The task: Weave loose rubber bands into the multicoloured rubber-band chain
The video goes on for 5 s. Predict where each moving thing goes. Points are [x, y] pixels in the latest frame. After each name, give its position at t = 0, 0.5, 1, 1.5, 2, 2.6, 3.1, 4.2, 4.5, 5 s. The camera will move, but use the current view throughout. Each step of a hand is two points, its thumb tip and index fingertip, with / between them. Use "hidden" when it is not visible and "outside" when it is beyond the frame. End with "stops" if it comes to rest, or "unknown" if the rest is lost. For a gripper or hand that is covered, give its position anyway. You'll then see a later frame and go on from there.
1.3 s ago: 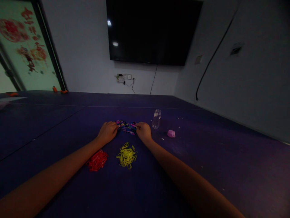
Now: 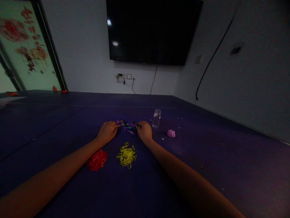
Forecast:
right hand: [140, 127]/[136, 126] [139, 129]/[136, 132] [139, 128]/[135, 129] [125, 137]/[124, 139] [125, 136]/[124, 139] [133, 130]/[126, 128] [131, 132]/[127, 130] [130, 132]/[127, 137] [127, 135]/[126, 139] [126, 134]/[125, 138]

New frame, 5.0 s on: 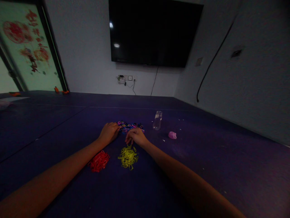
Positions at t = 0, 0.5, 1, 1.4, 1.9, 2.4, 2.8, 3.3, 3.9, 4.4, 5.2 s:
left hand: [119, 128]/[119, 131] [118, 128]/[118, 130] [114, 127]/[115, 126] [113, 127]/[115, 125] [115, 129]/[116, 131] [114, 129]/[117, 130] [114, 128]/[118, 128] [122, 132]/[122, 130] [122, 132]/[123, 130] [119, 128]/[121, 128] [118, 129]/[119, 132]
right hand: [127, 136]/[126, 139] [133, 130]/[130, 133] [139, 128]/[135, 128] [139, 128]/[135, 128] [139, 127]/[135, 128] [139, 127]/[135, 128] [139, 128]/[135, 128] [128, 137]/[120, 136] [129, 137]/[121, 137] [130, 137]/[128, 142] [133, 131]/[129, 136]

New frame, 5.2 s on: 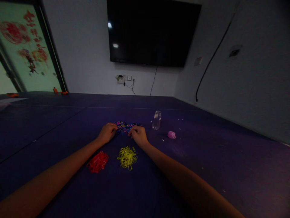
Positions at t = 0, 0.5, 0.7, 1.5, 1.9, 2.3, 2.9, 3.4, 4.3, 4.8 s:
right hand: [132, 131]/[128, 136] [132, 131]/[129, 136] [132, 131]/[129, 136] [132, 131]/[129, 135] [132, 131]/[129, 135] [132, 131]/[129, 135] [131, 131]/[125, 129] [131, 131]/[124, 128] [127, 132]/[120, 132] [126, 133]/[120, 135]

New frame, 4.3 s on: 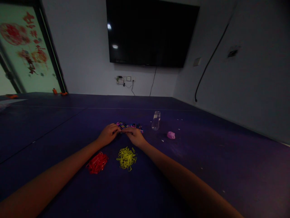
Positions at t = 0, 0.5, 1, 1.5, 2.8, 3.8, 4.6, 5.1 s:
left hand: [121, 130]/[120, 134] [121, 130]/[120, 134] [115, 130]/[115, 129] [115, 129]/[117, 128] [113, 128]/[115, 128] [116, 126]/[119, 126] [122, 131]/[123, 131] [122, 132]/[123, 131]
right hand: [126, 133]/[119, 133] [126, 133]/[120, 135] [129, 136]/[128, 142] [130, 133]/[127, 137] [130, 133]/[127, 136] [129, 132]/[126, 135] [124, 133]/[119, 133] [124, 134]/[123, 136]

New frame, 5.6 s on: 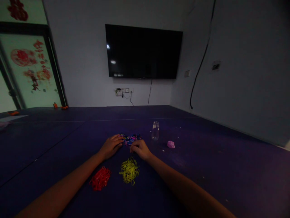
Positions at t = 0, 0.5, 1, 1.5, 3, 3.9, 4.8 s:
right hand: [130, 148]/[130, 154] [138, 139]/[138, 142] [139, 141]/[139, 145] [136, 141]/[135, 145] [133, 144]/[131, 145] [131, 147]/[128, 145] [131, 148]/[130, 149]

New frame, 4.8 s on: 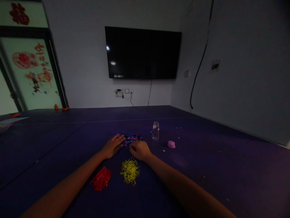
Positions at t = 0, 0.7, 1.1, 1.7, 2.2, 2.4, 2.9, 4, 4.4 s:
right hand: [131, 149]/[130, 150] [132, 147]/[131, 148] [131, 148]/[131, 149] [132, 148]/[130, 149] [131, 146]/[130, 148] [130, 146]/[127, 142] [127, 147]/[125, 142] [126, 148]/[126, 141] [127, 147]/[126, 144]

